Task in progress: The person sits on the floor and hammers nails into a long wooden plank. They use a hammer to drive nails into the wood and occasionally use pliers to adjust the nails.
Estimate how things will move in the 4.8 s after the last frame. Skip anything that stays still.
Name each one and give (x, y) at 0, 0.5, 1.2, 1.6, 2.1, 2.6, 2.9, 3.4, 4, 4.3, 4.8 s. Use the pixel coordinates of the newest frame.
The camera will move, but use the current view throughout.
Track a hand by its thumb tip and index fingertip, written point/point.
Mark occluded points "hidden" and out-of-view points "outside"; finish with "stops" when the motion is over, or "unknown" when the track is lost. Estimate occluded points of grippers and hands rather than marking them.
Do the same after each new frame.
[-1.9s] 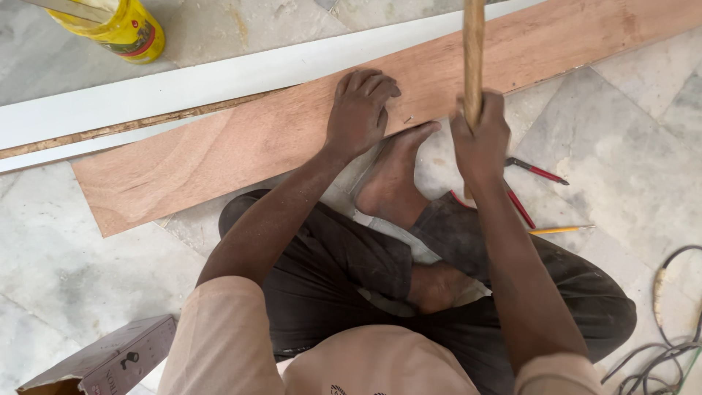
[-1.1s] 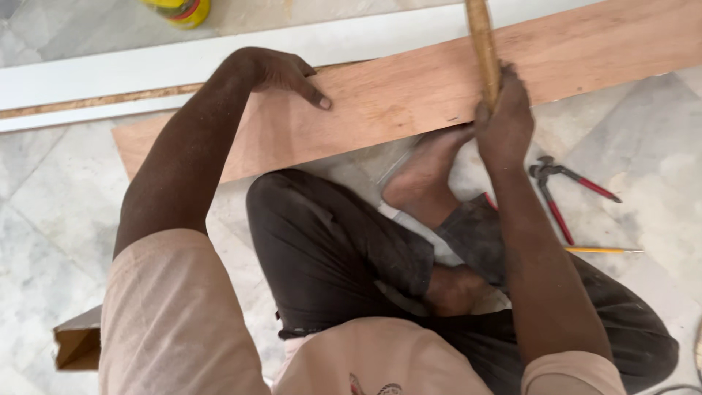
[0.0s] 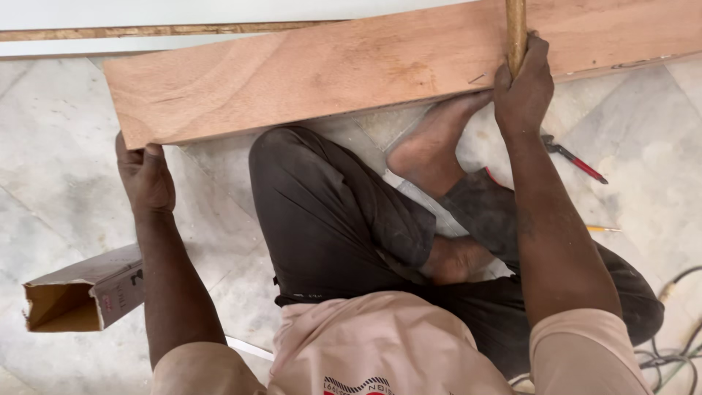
wooden-handled hammer: (516, 33) (533, 73) (542, 159) (517, 141) (504, 151) (562, 124) outside (664, 102) outside (499, 147) (700, 136)
long plywood plank assembly: (461, 55) (434, 66) (423, 69) (437, 53) (438, 62) (443, 61) (445, 62) (446, 58) (441, 57) (449, 56) (441, 59)
left hand: (152, 140)/(141, 120) (150, 144)/(142, 129) (139, 146)/(131, 130) (146, 139)/(132, 127) (148, 139)/(140, 131) stops
right hand: (506, 68)/(527, 37) (517, 88)/(529, 72) (515, 190)/(525, 172) (504, 210)/(503, 198) (501, 202)/(502, 204) (523, 208)/(541, 202) (635, 214)/(616, 204) (594, 206)/(579, 206) (605, 198)/(586, 187) (493, 187)/(501, 204) (608, 209)/(593, 202)

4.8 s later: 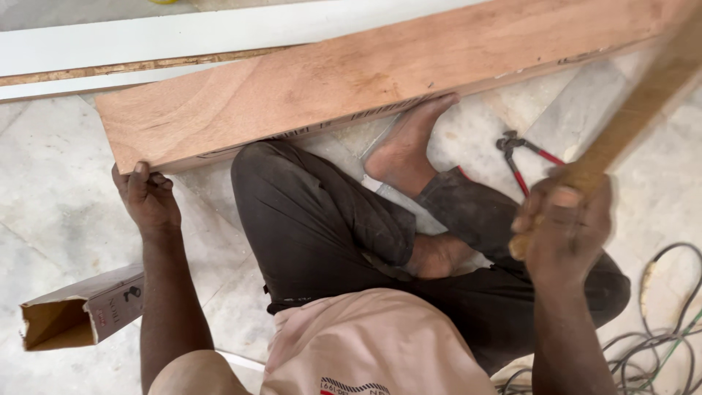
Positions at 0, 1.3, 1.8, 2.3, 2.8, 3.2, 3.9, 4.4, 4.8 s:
wooden-handled hammer: (631, 115) (531, 129) (658, 200) (598, 97) (512, 71) outside (531, 57) (565, 56) outside
long plywood plank assembly: (411, 66) (419, 66) (419, 64) (417, 60) (428, 69) (416, 73) (383, 136) (383, 150) (384, 94)
left hand: (140, 164)/(130, 154) (145, 166)/(136, 159) (145, 169)/(137, 161) (138, 168)/(130, 159) (143, 161)/(134, 145) (119, 186)/(115, 176) (111, 257)/(113, 237) (127, 229)/(123, 213) (95, 182)/(104, 163)
right hand: (562, 187)/(551, 184) (488, 182)/(499, 182) (507, 182)/(508, 175) (503, 175)/(510, 171) (488, 117)/(493, 121) (501, 4)/outside (495, 108)/(511, 104) (485, 113)/(509, 103) (468, 27)/(494, 3)

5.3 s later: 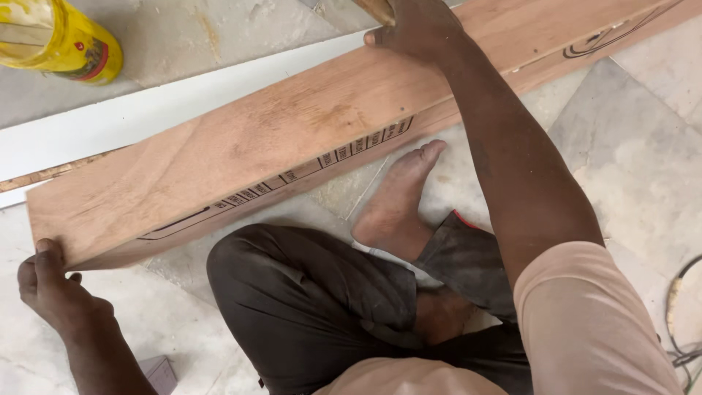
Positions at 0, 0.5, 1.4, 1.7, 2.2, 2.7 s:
wooden-handled hammer: (376, 9) (504, 69) (529, 160) (533, 143) (514, 135) (518, 138)
long plywood plank assembly: (378, 101) (393, 106) (409, 96) (412, 89) (409, 100) (410, 110)
left hand: (54, 255)/(64, 258) (61, 216)/(64, 220) (404, 100)/(398, 63) (378, 107)/(358, 67) (342, 136)/(311, 89) (323, 95)/(303, 114)
right hand: (367, 45)/(391, 15) (490, 97)/(493, 86) (509, 187)/(502, 186) (500, 156)/(506, 151) (490, 136)/(487, 133) (488, 134)/(486, 122)

